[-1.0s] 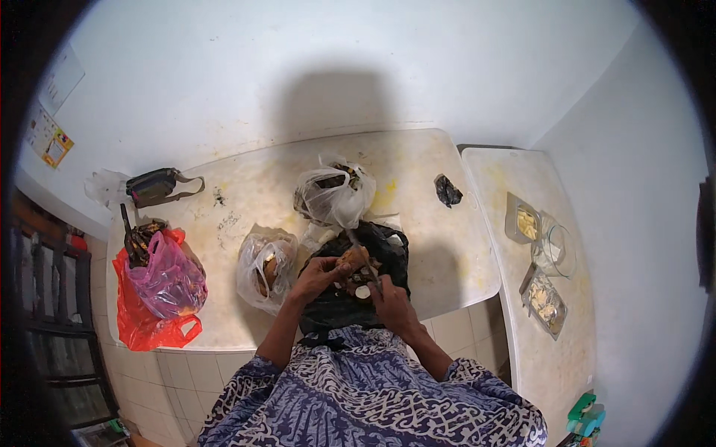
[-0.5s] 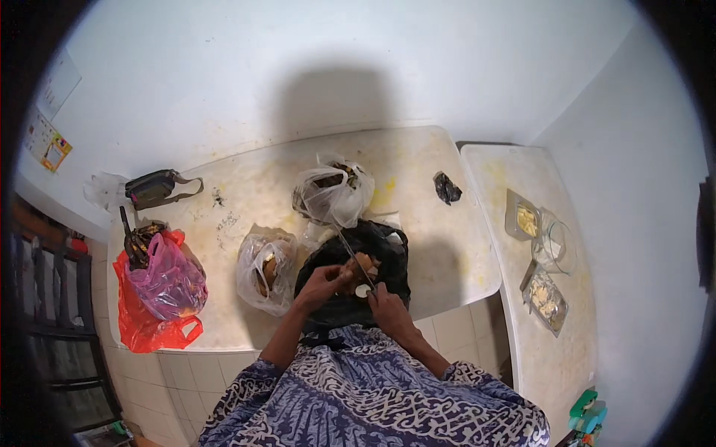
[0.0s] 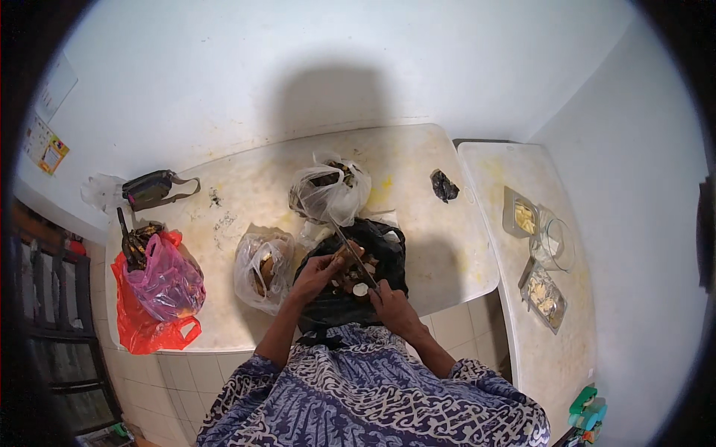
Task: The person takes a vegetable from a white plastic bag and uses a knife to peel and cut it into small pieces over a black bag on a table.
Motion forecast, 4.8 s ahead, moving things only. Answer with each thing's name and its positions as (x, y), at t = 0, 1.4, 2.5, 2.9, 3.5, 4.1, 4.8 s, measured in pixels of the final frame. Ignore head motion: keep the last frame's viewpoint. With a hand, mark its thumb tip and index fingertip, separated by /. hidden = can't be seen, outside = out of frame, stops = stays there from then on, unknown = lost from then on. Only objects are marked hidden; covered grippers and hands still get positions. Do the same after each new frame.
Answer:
large kitchen knife: (355, 255) (357, 258) (353, 261) (347, 272) (342, 286) (341, 292) (375, 224)
brown cassava root: (346, 255) (347, 254) (347, 259) (346, 276) (341, 291) (336, 297) (352, 275)
left hand: (342, 257)/(348, 264) (343, 254)/(349, 258) (344, 261)/(347, 261) (349, 277)/(355, 259) (344, 307)/(355, 279) (337, 315)/(349, 286) (354, 287)/(358, 252)
right hand: (370, 290)/(378, 288) (371, 293)/(380, 293) (364, 291)/(372, 291) (359, 307)/(369, 304) (365, 318)/(370, 312) (366, 315)/(369, 315) (361, 265)/(368, 266)

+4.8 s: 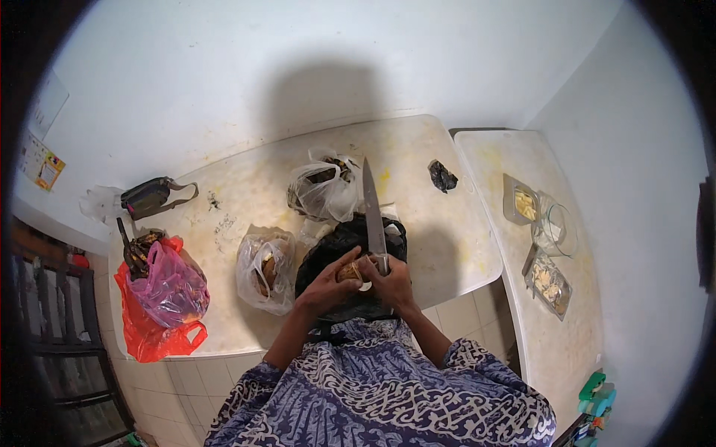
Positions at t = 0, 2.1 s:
large kitchen knife: (374, 218) (388, 238)
left hand: (356, 283)/(358, 247) (344, 285)/(341, 268)
right hand: (362, 260)/(369, 261) (366, 280)/(372, 268)

